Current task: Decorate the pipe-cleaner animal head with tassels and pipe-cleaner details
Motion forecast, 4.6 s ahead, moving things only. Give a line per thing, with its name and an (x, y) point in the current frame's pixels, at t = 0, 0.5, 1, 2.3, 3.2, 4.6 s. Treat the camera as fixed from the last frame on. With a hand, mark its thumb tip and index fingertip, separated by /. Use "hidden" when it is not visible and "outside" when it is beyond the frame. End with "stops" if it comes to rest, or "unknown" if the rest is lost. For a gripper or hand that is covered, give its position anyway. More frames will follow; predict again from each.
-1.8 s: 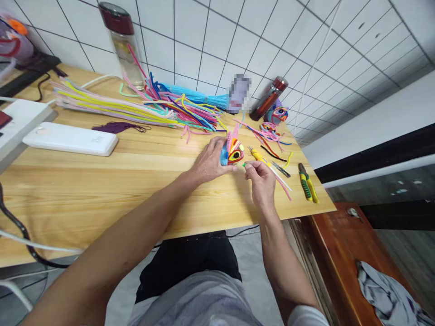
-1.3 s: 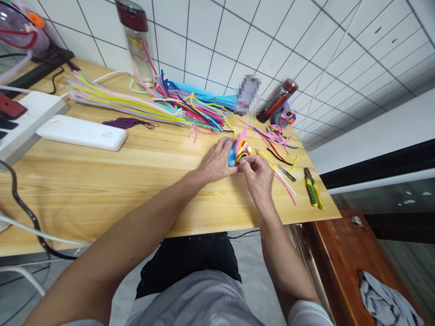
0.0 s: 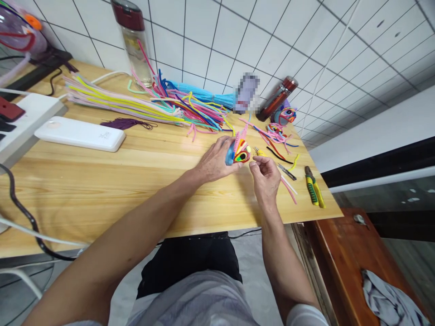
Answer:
left hand: (240, 165)/(239, 140) (238, 160)/(236, 141) (238, 158)/(236, 141) stops
right hand: (250, 161)/(252, 158) (247, 163)/(247, 161) (245, 164)/(245, 162) (243, 165)/(243, 162) (243, 165)/(243, 163) (250, 164)/(248, 166)

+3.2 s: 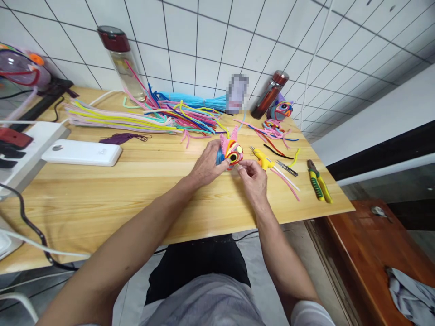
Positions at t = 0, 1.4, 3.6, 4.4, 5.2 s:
pipe-cleaner animal head with pink ears and blue back: (231, 153) (230, 152) hidden (214, 136) (208, 131)
small green pipe-cleaner piece: hidden hidden hidden (212, 144) (204, 137)
right hand: (237, 166)/(237, 164) (244, 164)/(242, 167) (238, 159)/(235, 158) (241, 162)/(239, 165) (223, 170)/(219, 173)

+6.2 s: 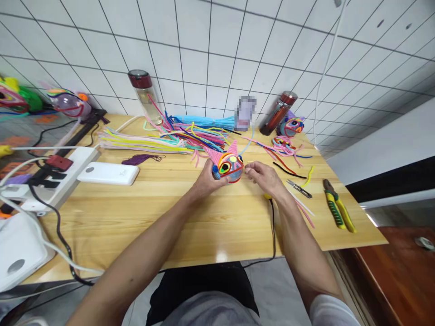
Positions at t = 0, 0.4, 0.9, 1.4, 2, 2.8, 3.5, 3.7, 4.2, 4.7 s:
pipe-cleaner animal head with pink ears and blue back: (229, 167) (229, 161) (232, 155) (226, 162) (226, 164) (224, 160) (223, 161) (224, 162) (224, 162) (225, 157)
left hand: (231, 178)/(223, 160) (230, 172)/(222, 155) (234, 174)/(224, 151) (228, 178)/(219, 155) (230, 179)/(218, 154) (230, 177)/(219, 154) (229, 176)/(219, 157) (230, 178)/(221, 159) (228, 176)/(218, 160) (231, 174)/(223, 155)
right hand: (246, 169)/(244, 170) (233, 173)/(234, 161) (234, 171)/(237, 156) (229, 175)/(233, 159) (228, 175)/(231, 159) (229, 174)/(231, 156) (229, 173)/(230, 160) (229, 175)/(232, 164) (229, 175)/(232, 163) (229, 171)/(230, 160)

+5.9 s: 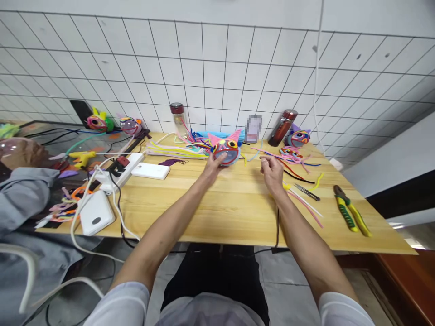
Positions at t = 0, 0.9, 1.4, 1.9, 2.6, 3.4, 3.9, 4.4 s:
pipe-cleaner animal head with pink ears and blue back: hidden (235, 163) (236, 163) (238, 162) (236, 163) (237, 163) (241, 164) (246, 161)
right hand: (262, 159)/(259, 158) (251, 164)/(248, 161) (240, 171)/(240, 161) (239, 176)/(240, 162) (240, 173)/(241, 161) (240, 175)/(240, 161) (244, 175)/(241, 163) (240, 174)/(251, 152)

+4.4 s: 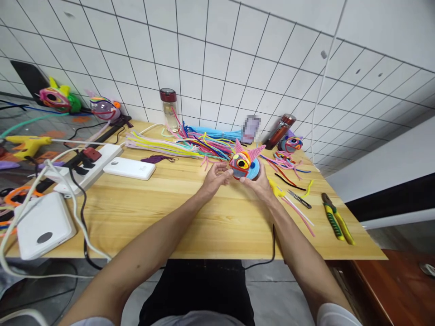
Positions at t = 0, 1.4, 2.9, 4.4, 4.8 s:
pipe-cleaner animal head with pink ears and blue back: (245, 165) (240, 172) (236, 174) (230, 176) (230, 176)
dark purple tassel: hidden hidden hidden (214, 179) (196, 176)
left hand: (234, 170)/(225, 166) (215, 163)/(216, 167) (171, 155)/(171, 154) (217, 158)/(213, 157) (211, 162)/(208, 161)
right hand: (239, 179)/(250, 155) (234, 183)/(247, 159) (233, 179)/(244, 157) (218, 170)/(220, 160) (223, 172)/(221, 173)

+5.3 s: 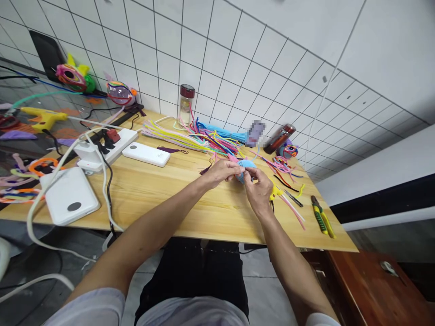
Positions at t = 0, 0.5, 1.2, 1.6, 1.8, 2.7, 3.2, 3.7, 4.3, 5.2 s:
dark purple tassel: hidden hidden (236, 187) (240, 194) (232, 187) (224, 179) (217, 182) (218, 183) (218, 183) hidden
yellow hot glue gun: (276, 192) (276, 192) (276, 192) (275, 190) (275, 189) (273, 185) (273, 187) (284, 184) (271, 182) (265, 181)
left hand: (248, 171)/(240, 177) (246, 167)/(240, 172) (245, 165)/(242, 168) (249, 175)/(244, 179) (252, 178)/(244, 182) (231, 159)/(227, 160) (229, 164)/(223, 166) (228, 166)/(225, 166) (228, 163)/(225, 164) (232, 172)/(230, 172)
right hand: (246, 170)/(244, 170) (241, 173)/(246, 166) (240, 177)/(241, 177) (249, 172)/(246, 172) (249, 175)/(248, 178) (273, 187)/(273, 195) (269, 190)/(276, 200) (283, 190)/(282, 196) (264, 196)/(263, 189) (259, 189)/(257, 184)

